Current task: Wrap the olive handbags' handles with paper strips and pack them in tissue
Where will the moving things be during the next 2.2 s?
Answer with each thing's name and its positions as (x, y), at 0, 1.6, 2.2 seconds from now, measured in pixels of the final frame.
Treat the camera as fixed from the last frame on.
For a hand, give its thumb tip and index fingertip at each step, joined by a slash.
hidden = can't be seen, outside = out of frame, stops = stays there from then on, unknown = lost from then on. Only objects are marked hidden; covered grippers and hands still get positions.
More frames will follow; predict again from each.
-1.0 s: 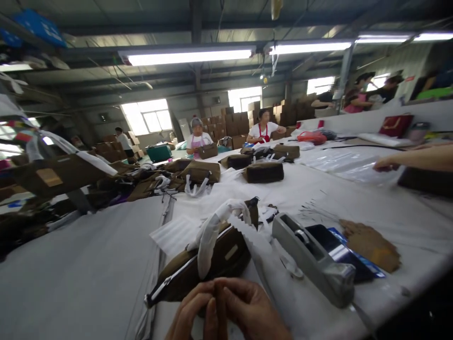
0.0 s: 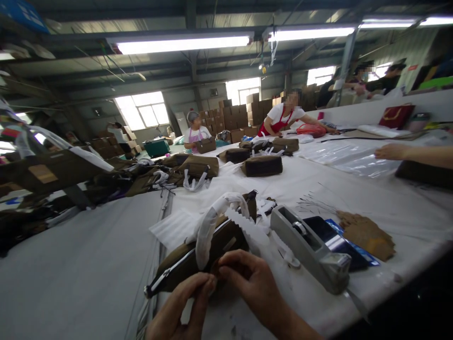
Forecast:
small brown hang tag: (216, 271) (214, 283) (216, 286)
left hand: (209, 288)/(209, 279) (207, 289)/(212, 291) (143, 294)/(151, 280)
right hand: (220, 271)/(219, 268) (217, 281)/(215, 288) (267, 247)/(266, 241)

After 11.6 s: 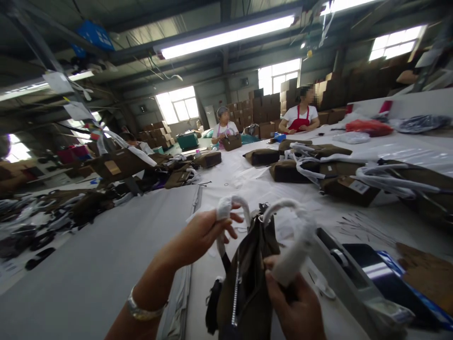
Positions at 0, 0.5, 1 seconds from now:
olive handbag with white-wrapped handles and charm: (248, 279) (248, 271) (270, 259)
left hand: (233, 219)/(241, 217) (223, 230)/(226, 232) unknown
right hand: (265, 274)/(264, 265) (266, 280)/(246, 265) (256, 275)/(246, 275)

